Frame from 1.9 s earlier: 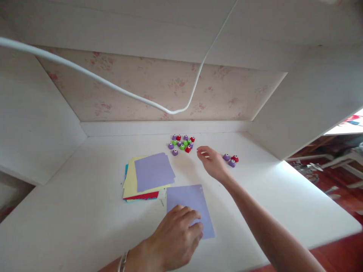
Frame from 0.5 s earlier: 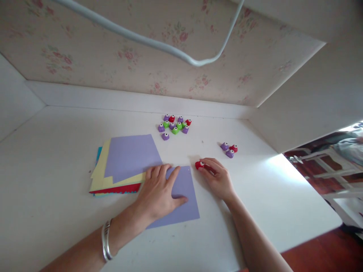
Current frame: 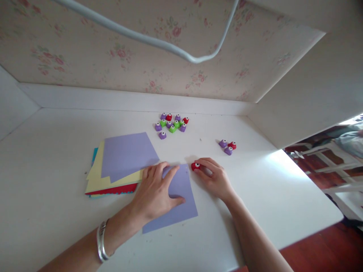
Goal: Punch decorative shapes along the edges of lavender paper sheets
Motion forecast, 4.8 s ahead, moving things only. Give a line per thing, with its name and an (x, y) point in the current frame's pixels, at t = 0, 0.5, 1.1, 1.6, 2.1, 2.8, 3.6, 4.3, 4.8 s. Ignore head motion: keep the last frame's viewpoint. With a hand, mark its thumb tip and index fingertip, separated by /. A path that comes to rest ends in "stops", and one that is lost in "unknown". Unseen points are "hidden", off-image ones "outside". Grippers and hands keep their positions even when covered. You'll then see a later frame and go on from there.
lavender paper sheet: (169, 196) (174, 195) (173, 195) (173, 196) (174, 194) (178, 195) (179, 194) stops
left hand: (180, 198)/(178, 168) (187, 199)/(182, 170) (186, 200)/(180, 168) (187, 196)/(180, 169) (188, 192)/(181, 168) (189, 182)/(184, 167) (199, 212)/(196, 189) stops

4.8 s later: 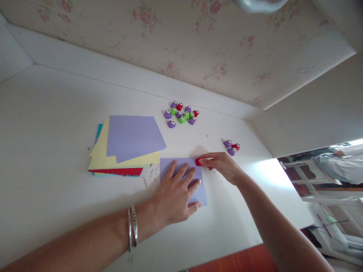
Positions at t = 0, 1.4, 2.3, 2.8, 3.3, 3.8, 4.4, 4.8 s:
red craft punch: (199, 162) (205, 162) (206, 163) (209, 165) (206, 166) (204, 164) (200, 165) (200, 166)
lavender paper sheet: (183, 182) (182, 182) (182, 183) (175, 187) (177, 185) (175, 186) stops
left hand: (203, 203)/(200, 181) (202, 203)/(201, 181) (195, 175)/(191, 158) (185, 176)/(184, 160) (189, 167)/(183, 160) (188, 162)/(186, 161) (186, 161)/(185, 159) (186, 159)/(185, 159)
right hand: (199, 161)/(198, 160) (206, 163)/(201, 160) (211, 164)/(204, 161) (215, 167)/(207, 164) (211, 168)/(205, 163) (207, 167)/(203, 161) (205, 169)/(199, 162) (206, 169)/(200, 163)

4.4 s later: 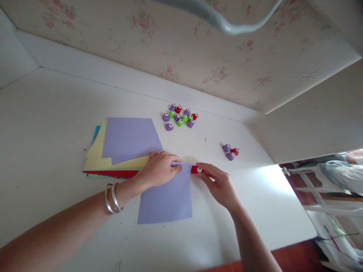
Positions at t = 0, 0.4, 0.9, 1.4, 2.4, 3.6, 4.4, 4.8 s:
red craft punch: (196, 170) (195, 171) (195, 174) (190, 173) (188, 172) stops
left hand: (181, 165)/(181, 163) (181, 164)/(181, 163) (182, 162)/(180, 163) (181, 161)/(180, 161) (190, 195)/(189, 191) (199, 232)/(197, 197) unknown
right hand: (200, 174)/(195, 166) (201, 174)/(195, 168) (200, 176)/(194, 169) (195, 176)/(190, 169) (196, 176)/(194, 166) (188, 171)/(188, 167) stops

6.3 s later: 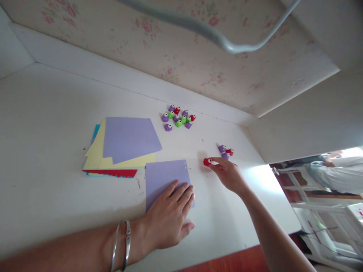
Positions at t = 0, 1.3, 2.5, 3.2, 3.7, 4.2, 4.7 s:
red craft punch: (208, 162) (218, 155) stops
lavender paper sheet: (169, 187) (164, 187) (165, 185) (169, 178) (169, 178) (168, 179) (165, 178)
left hand: (196, 227)/(196, 196) (188, 214)/(192, 197) (187, 213)/(194, 196) (188, 214)/(196, 196) (189, 213)/(196, 197) (189, 212)/(194, 196) (187, 205)/(188, 188)
right hand: (211, 164)/(207, 160) (188, 180)/(182, 176) (191, 171)/(186, 176) (191, 169)/(192, 162) (193, 166)/(193, 163) (190, 164)/(191, 161) (188, 164)/(189, 160)

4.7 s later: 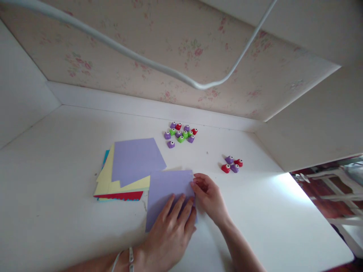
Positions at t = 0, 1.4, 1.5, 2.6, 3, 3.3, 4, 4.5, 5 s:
green craft punch: (181, 139) (197, 173) (198, 178) (198, 186) (197, 185) (197, 185) (196, 185) (194, 186) (194, 187)
left hand: (196, 229)/(196, 209) (192, 230)/(198, 217) (193, 230)/(200, 217) (190, 226)/(193, 204) (192, 228)/(194, 206) (192, 229)/(195, 207) (193, 230)/(196, 208) stops
right hand: (192, 182)/(194, 177) (201, 173)/(199, 168) (203, 179)/(201, 172) (201, 189)/(199, 182) (201, 188)/(199, 181) (201, 188)/(199, 181) (200, 188)/(197, 181) (198, 190)/(195, 185) (198, 188)/(194, 182)

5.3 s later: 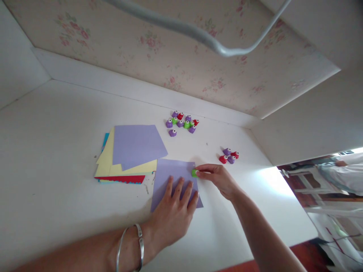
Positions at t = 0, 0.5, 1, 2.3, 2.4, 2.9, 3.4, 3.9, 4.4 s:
green craft punch: (195, 173) (195, 172) (196, 174) (195, 173) (195, 174) (196, 175) (207, 172) (201, 174) (200, 174)
right hand: (196, 174)/(195, 170) (196, 174)/(199, 170) (196, 176)/(200, 172) (195, 178)/(198, 173) (196, 178)/(198, 173) (198, 176)/(197, 172) (212, 175)/(209, 169) (206, 177)/(200, 171) (206, 176)/(199, 171)

